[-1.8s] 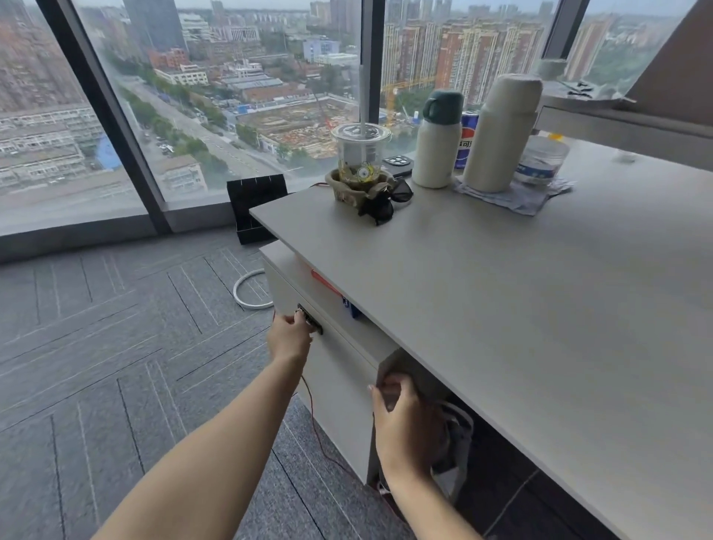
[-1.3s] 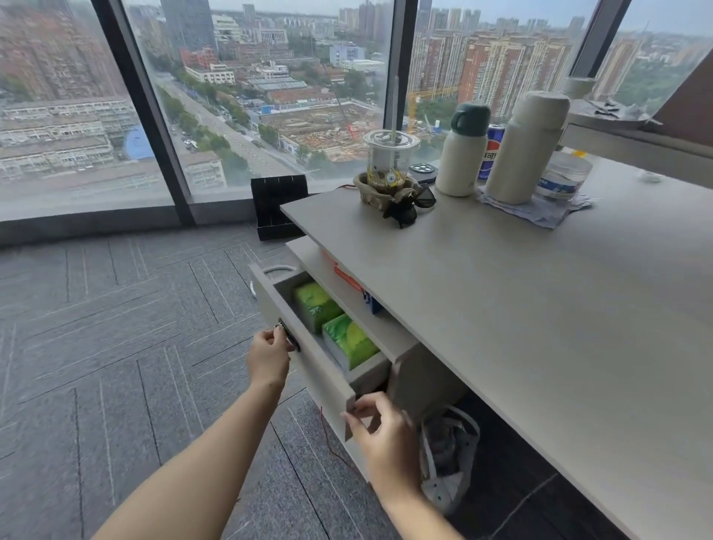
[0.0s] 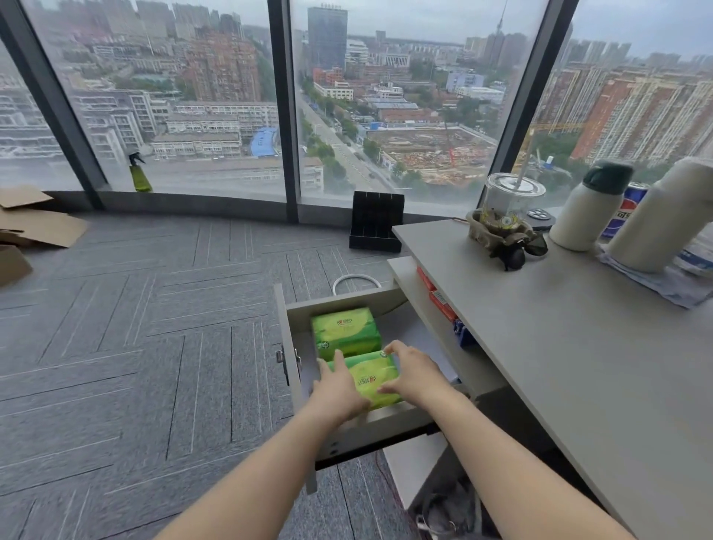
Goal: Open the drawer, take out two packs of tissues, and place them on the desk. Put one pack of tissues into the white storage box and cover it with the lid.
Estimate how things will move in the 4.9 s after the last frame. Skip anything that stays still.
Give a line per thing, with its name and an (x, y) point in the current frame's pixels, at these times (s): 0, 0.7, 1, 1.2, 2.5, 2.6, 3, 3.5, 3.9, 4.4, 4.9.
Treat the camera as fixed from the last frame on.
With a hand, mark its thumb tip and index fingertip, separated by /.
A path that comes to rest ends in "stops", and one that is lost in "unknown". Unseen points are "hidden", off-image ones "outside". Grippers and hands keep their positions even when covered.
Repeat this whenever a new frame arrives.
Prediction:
green tissue pack: (368, 379) (369, 316) (430, 260) (529, 275) (697, 420) stops
green tissue pack: (345, 332) (345, 332) (345, 332) (345, 332) (345, 332) (345, 332) (345, 332) (351, 327) (358, 300) (444, 248) (549, 316)
left hand: (373, 398)/(333, 348) (374, 341)/(342, 287) (429, 294)/(392, 225) (545, 316)/(511, 227) (537, 305)/(536, 286) (464, 297)/(465, 276) (356, 319)/(344, 288) (344, 345)/(315, 332) (339, 317)/(315, 298) (410, 271)/(387, 233) (513, 317)/(483, 281)
right hand: (375, 390)/(384, 353) (387, 339)/(398, 291) (442, 291)/(469, 231) (559, 318)/(611, 253) (630, 324)/(650, 292) (543, 308)/(554, 282) (390, 321)/(387, 299) (366, 341)/(378, 331) (386, 313)/(385, 303) (476, 273)/(487, 257) (572, 354)/(595, 330)

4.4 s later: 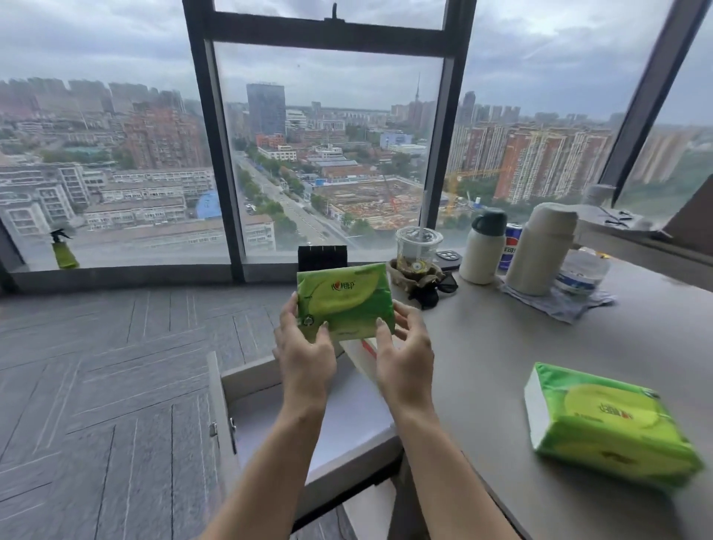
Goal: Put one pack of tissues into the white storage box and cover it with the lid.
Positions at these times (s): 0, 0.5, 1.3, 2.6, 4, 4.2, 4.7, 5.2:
grey cabinet drawer: (306, 436) (306, 436) (306, 436) (335, 413) (353, 384) stops
green tissue pack: (607, 423) (607, 423) (607, 423) (607, 423) (607, 423) (607, 423) (575, 410) outside
green tissue pack: (344, 302) (447, 349) (440, 349) stops
left hand: (325, 325)/(301, 292) (421, 353)/(394, 324) (236, 440)/(239, 421) (322, 502)/(326, 441) (439, 405)/(443, 385) (522, 394)/(528, 376) (616, 453)/(557, 379) outside
right hand: (381, 319)/(389, 303) (471, 379)/(488, 354) (307, 449)/(296, 437) (357, 521)/(349, 490) (495, 422)/(492, 390) (622, 428)/(632, 397) (633, 460)/(668, 417) outside

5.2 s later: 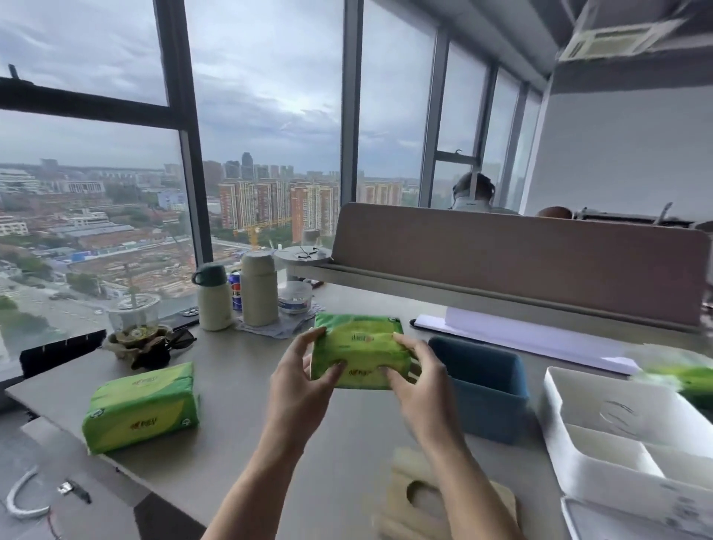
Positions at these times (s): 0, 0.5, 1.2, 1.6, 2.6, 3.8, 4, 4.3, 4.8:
green tissue pack: (360, 351) (557, 351) (643, 402) (637, 407) stops
white slotted box lid: (624, 526) (624, 526) (624, 526) (624, 526) outside (660, 426) (643, 415) (630, 418) (626, 416)
left hand: (344, 369)/(334, 330) (541, 363)/(534, 328) (619, 407)/(617, 379) (612, 416)/(614, 387) outside (648, 443)/(663, 403) (636, 432)/(646, 397) (628, 426)/(633, 397) (626, 427)/(635, 396)
right hand: (380, 369)/(391, 336) (582, 377)/(597, 347) (690, 433)/(682, 394) (677, 439)/(673, 400) outside outside/(692, 406) (701, 459)/(678, 402) (678, 457)/(664, 407) (678, 452)/(659, 401)

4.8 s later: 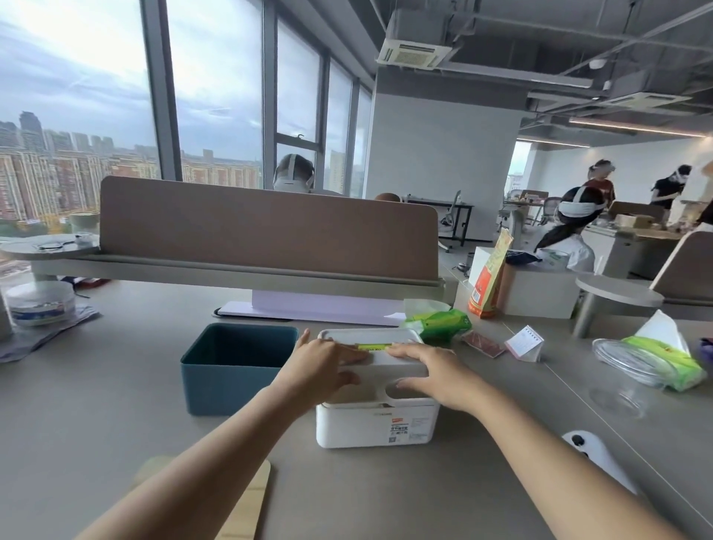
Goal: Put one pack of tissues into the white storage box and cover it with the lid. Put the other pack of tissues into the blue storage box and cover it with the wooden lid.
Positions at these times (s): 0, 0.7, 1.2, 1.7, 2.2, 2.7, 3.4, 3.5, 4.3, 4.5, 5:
green tissue pack: hidden hidden hidden hidden hidden hidden outside outside outside outside (15, 314)
left hand: (362, 373)/(372, 345) (357, 376)/(370, 347) (362, 375)/(350, 325) (358, 371)/(350, 333) (360, 368)/(327, 357) (335, 352)/(323, 326) outside outside outside outside (20, 327)/outside
right hand: (394, 383)/(389, 345) (391, 386)/(384, 349) (374, 366)/(383, 331) (376, 365)/(380, 329) (373, 365)/(385, 334) (360, 357)/(370, 329) outside outside outside outside (80, 334)/(87, 288)

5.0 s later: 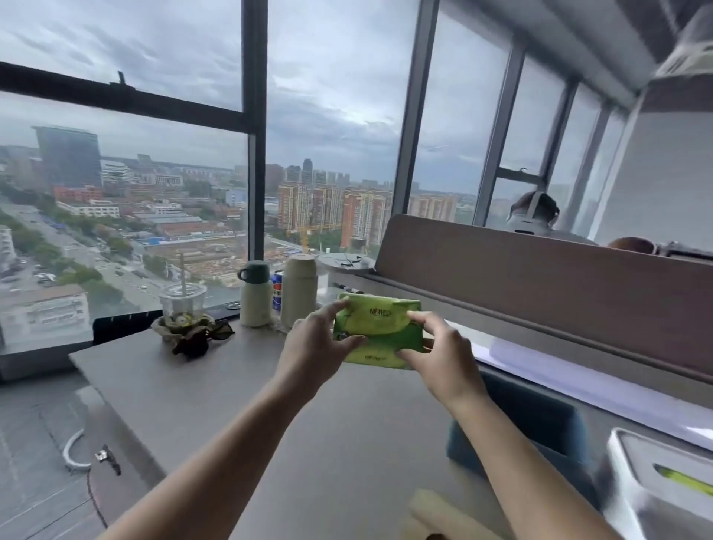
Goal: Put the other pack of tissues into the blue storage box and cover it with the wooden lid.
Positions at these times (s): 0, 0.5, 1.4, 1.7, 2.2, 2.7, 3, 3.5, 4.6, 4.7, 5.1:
green tissue pack: (379, 331) (530, 371) (520, 420) (519, 420) (528, 435) (528, 435) (528, 435) (528, 435) hidden hidden hidden
wooden slotted lid: (446, 521) (446, 521) (446, 521) (446, 521) (446, 521) outside (463, 527) (506, 430) (503, 410) stops
left hand: (369, 338)/(352, 294) (503, 364)/(494, 323) (471, 399)/(482, 406) (485, 385)/(504, 388) outside/(475, 466) outside/(452, 499) outside/(464, 501) (484, 461)/(506, 392) (488, 420)/(497, 360) stops
right hand: (402, 355)/(409, 317) (544, 399)/(559, 356) (571, 427)/(537, 419) (555, 409)/(529, 406) outside/(492, 479) outside/(489, 536) outside/(496, 517) (557, 509)/(538, 398) (550, 445)/(532, 377) stops

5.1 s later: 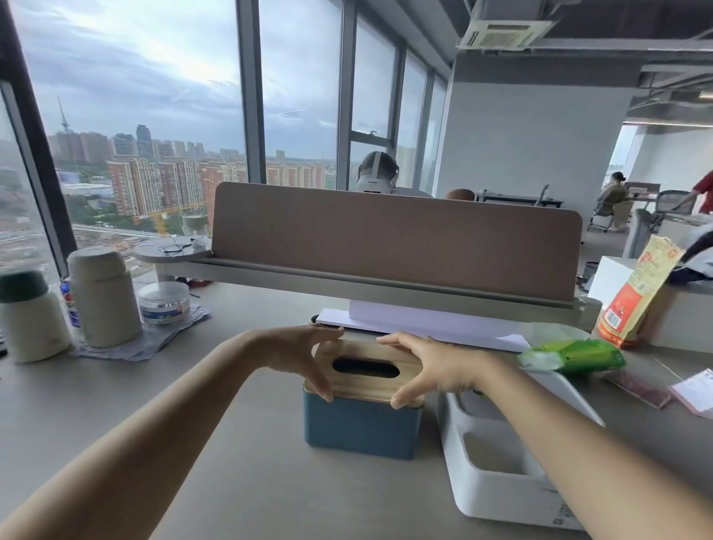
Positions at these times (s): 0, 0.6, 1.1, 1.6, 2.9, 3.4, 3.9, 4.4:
left hand: (332, 398)/(342, 330) (350, 407)/(358, 332) (367, 414)/(371, 333) (370, 415)/(371, 333) (365, 416)/(371, 384) (361, 412)/(368, 381) (356, 400)/(362, 380) (351, 403)/(360, 371)
right hand: (389, 407)/(375, 341) (390, 400)/(384, 344) (414, 403)/(406, 369) (410, 400)/(409, 375) (398, 419)/(394, 386) (397, 424)/(392, 388) (396, 413)/(386, 374) (403, 407)/(391, 368)

